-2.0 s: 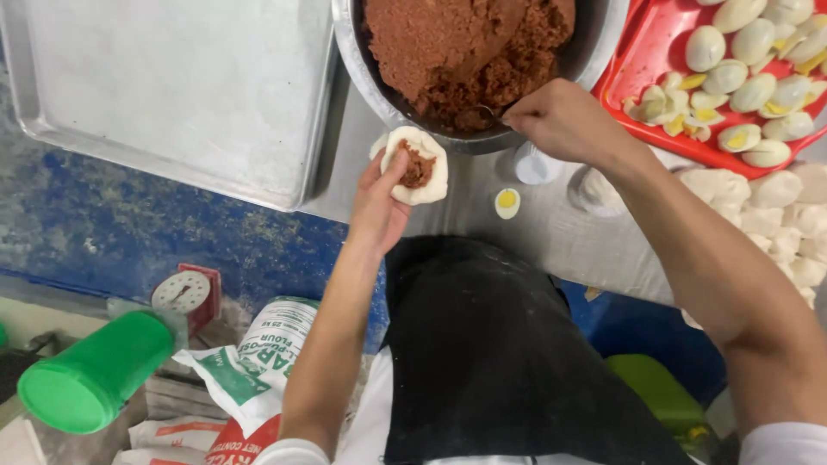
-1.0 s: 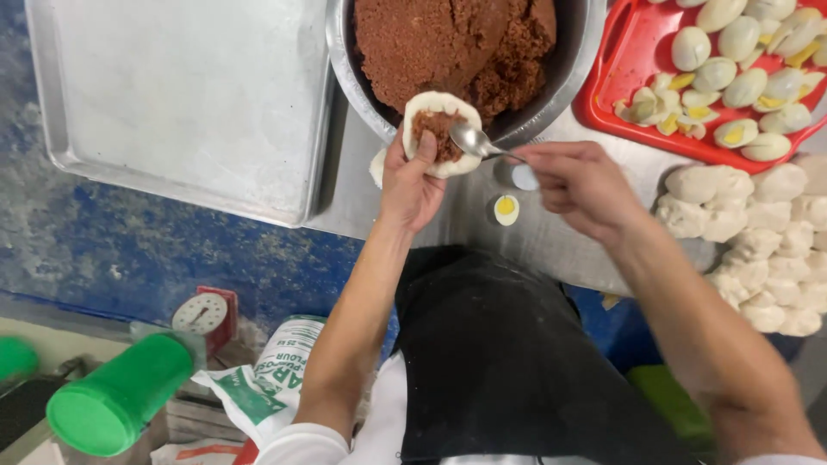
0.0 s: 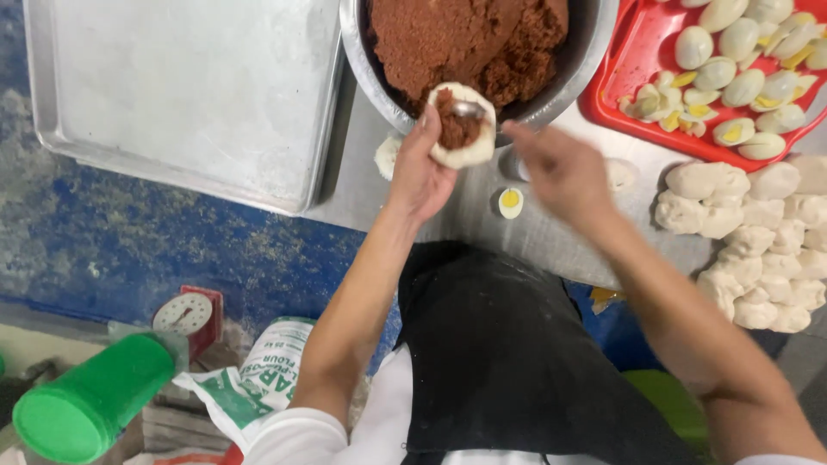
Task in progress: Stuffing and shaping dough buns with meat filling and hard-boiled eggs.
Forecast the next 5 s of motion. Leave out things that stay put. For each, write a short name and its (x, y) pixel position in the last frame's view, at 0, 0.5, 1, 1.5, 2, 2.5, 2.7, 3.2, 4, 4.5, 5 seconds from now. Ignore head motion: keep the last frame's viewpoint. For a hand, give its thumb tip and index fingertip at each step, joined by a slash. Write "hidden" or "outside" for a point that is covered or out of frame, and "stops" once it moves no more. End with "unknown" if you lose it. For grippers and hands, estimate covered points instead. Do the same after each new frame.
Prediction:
metal spoon: (481, 115) (537, 117) (525, 133) (553, 114) (623, 123) stops
white dough bun: (460, 125) (463, 119) (459, 124) (462, 123) (485, 188) (496, 183) (514, 185) (530, 183) (529, 175) (542, 180) (549, 195)
hard-boiled egg half: (510, 203) (510, 203) (510, 203) (510, 203) (527, 192) (538, 185) (533, 186) (528, 180) (523, 172) (543, 179) (550, 185)
left hand: (436, 114)/(453, 100) (464, 116)/(458, 91) (466, 116)/(458, 95) (469, 121)/(460, 98) (496, 193)/(491, 166) (504, 180)/(506, 164) (513, 173)/(522, 164) (538, 186)/(539, 159) (527, 175)/(538, 145) (546, 187)/(553, 151) (548, 195)/(560, 164)
right hand: (520, 150)/(508, 134) (532, 174)/(525, 143) (536, 174)/(531, 146) (552, 152)/(563, 114) (526, 192)/(536, 182) (541, 200)/(539, 173) (537, 203)/(543, 175) (555, 214)/(552, 194) (587, 196)/(589, 188) (572, 201)/(581, 182) (582, 215)/(591, 196)

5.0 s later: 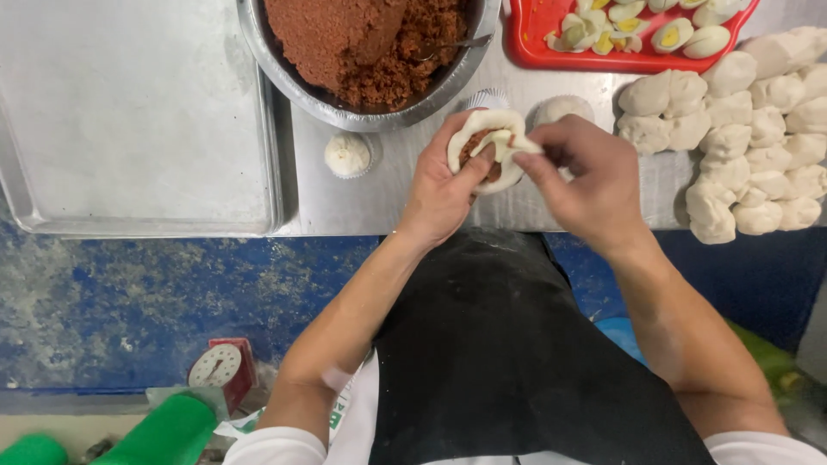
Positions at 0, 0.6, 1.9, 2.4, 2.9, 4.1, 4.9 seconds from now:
white dough bun: (488, 150) (496, 166) (495, 150) (483, 161) (492, 167) (488, 149) (505, 168)
hard-boiled egg half: (494, 142) (493, 161) hidden hidden hidden hidden hidden
left hand: (490, 151)/(493, 117) (493, 168)/(515, 136) (462, 146)/(487, 129) (453, 180)/(487, 130) (462, 152)/(505, 154) (438, 133)/(501, 116) (457, 136)/(500, 127)
right hand: (522, 160)/(527, 139) (514, 181)/(524, 130) (504, 163)/(525, 137) (504, 175)/(514, 152) (510, 185)/(520, 160) (510, 158)/(519, 139) (500, 200)/(520, 130)

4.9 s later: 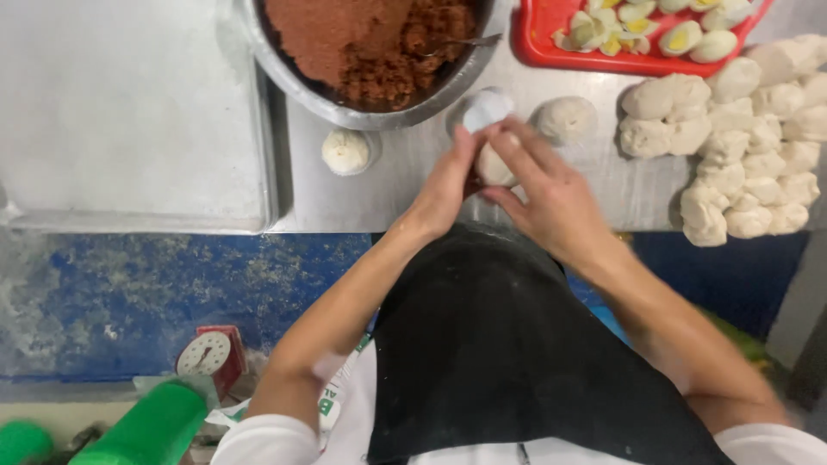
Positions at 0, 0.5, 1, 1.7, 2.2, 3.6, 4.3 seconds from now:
metal spoon: (460, 43) (460, 43) (460, 43) (460, 43) (460, 43) (460, 43) (467, 61)
white dough bun: (498, 161) (492, 115) (497, 158) (587, 159) (590, 177) stops
white dough bun: (645, 137) (645, 137) (645, 137) (645, 137) (686, 127) (525, 219) (404, 164)
white fluted paper liner: hidden hidden (480, 161) (573, 172) (584, 190) stops
white fluted paper liners: hidden hidden hidden (505, 132) (489, 108) (497, 123) (497, 123)
left hand: (449, 129)/(492, 120) (421, 139)/(436, 129) (459, 121)/(492, 112) (488, 121)/(478, 131) (475, 118)/(471, 112) (506, 236)/(501, 227) (397, 158)/(406, 150)
right hand: (492, 194)/(513, 122) (492, 132)/(474, 104) (484, 179)/(493, 140) (570, 168)/(598, 140) (660, 131)/(677, 121) (543, 184)/(544, 166) (496, 60)/(494, 49)

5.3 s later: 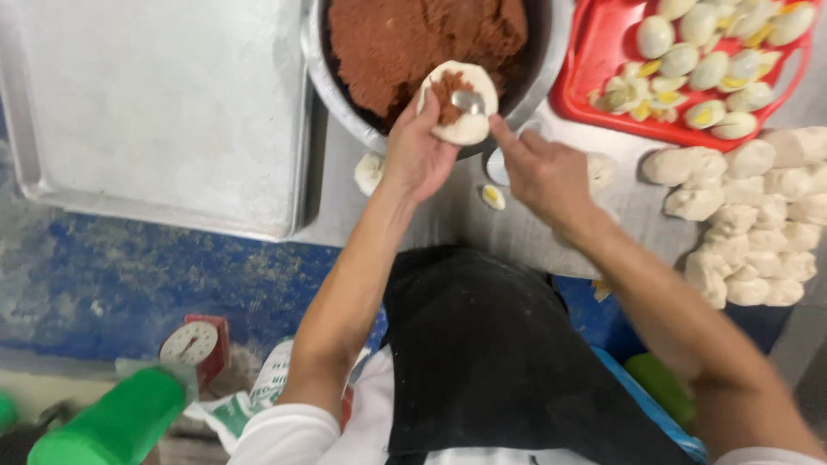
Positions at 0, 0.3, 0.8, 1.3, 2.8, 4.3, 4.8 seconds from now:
metal spoon: (479, 108) (508, 103) (520, 86) (503, 82) (500, 84) (477, 101) (477, 101)
white dough bun: (459, 102) (452, 110) (454, 119) (426, 143) (419, 119) (456, 189) (471, 186)
hard-boiled egg wedge: (492, 196) (492, 196) (492, 196) (492, 196) (492, 196) (458, 192) (468, 194)
left hand: (426, 93)/(451, 75) (443, 101)/(445, 77) (451, 113)/(448, 87) (428, 151)/(418, 115) (393, 111)/(406, 91) (463, 193)/(466, 147) (479, 200)/(472, 148)
right hand: (510, 150)/(492, 122) (527, 156)/(521, 128) (542, 122)/(539, 98) (529, 86)/(535, 75) (529, 106)/(525, 86) (489, 188)/(483, 175) (508, 194)/(519, 178)

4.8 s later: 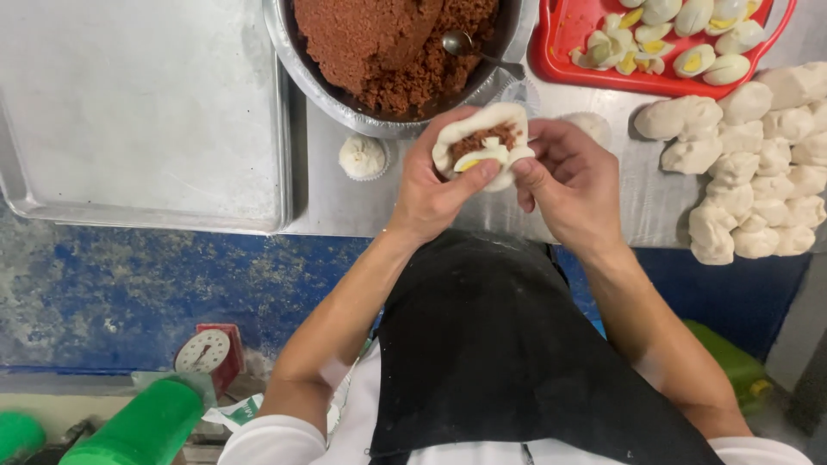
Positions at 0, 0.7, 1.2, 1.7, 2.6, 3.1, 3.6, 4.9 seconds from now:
white dough bun: (483, 146) (492, 163) (496, 160) (503, 146) (501, 173) (492, 151) (491, 166) (492, 184)
hard-boiled egg wedge: (478, 160) (475, 166) hidden hidden (496, 170) hidden hidden hidden
left hand: (490, 165)/(479, 111) (494, 172)/(506, 133) (491, 173)/(506, 113) (484, 156)/(500, 107) (459, 172)/(520, 151) (439, 128)/(502, 111) (452, 121)/(520, 140) (474, 149)/(497, 169)
right hand: (519, 156)/(529, 140) (517, 171)/(527, 133) (510, 183)/(513, 163) (503, 173)/(511, 148) (524, 188)/(530, 157) (523, 162)/(529, 139) (516, 167)/(526, 143) (510, 201)/(510, 190)

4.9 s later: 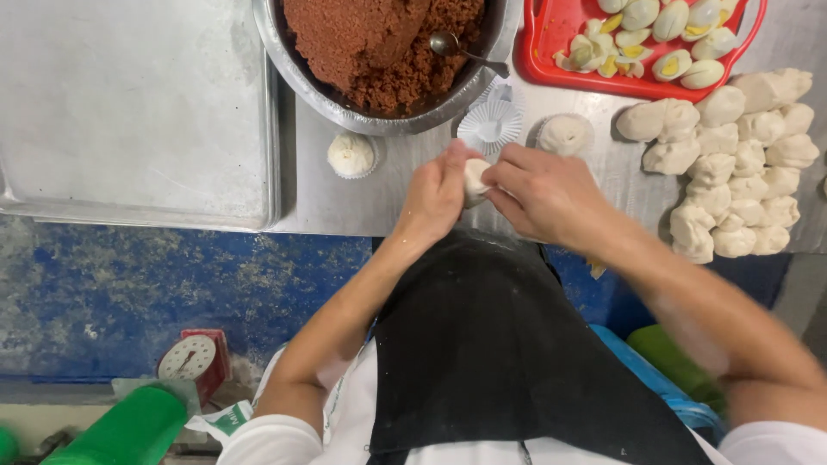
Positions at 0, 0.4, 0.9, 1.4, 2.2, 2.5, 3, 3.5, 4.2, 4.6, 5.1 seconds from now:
metal spoon: (467, 54) (467, 54) (467, 54) (467, 54) (467, 54) (467, 54) (467, 54) (467, 54) (467, 54) (467, 54) (424, 61)
white dough bun: (476, 180) (490, 162) (479, 156) (498, 160) hidden hidden (514, 181) (492, 162) (494, 169) stops
white dough piece: (641, 121) (641, 121) (641, 121) (641, 121) (459, 172) (490, 126) (468, 167) (401, 143) (449, 158) (429, 174) (360, 161)
white fluted paper liners: (490, 127) (490, 127) (462, 155) (450, 144) hidden hidden hidden (474, 134) stops
white fluted paper liner: hidden hidden (468, 160) (485, 164) hidden hidden (512, 192) (480, 169) (486, 184) (490, 193) (490, 193)
left hand: (456, 145)/(481, 165) (441, 153)/(449, 140) (437, 119)/(477, 130) (437, 116)/(427, 111) (404, 79)/(490, 47) (415, 78)/(497, 40) (471, 61)/(536, 47) (389, 124)/(404, 118) (438, 142)/(450, 142) (411, 153)/(430, 152) (361, 158)/(360, 144)
right hand: (493, 197)/(492, 185) (485, 191)/(491, 150) (477, 173)/(474, 145) (506, 177)/(525, 130) (464, 153)/(475, 98) (468, 121)/(565, 19) (524, 163)/(542, 131) (489, 180)/(488, 173) (494, 153)/(497, 149) (491, 78)/(516, 54) (471, 69)/(468, 70)

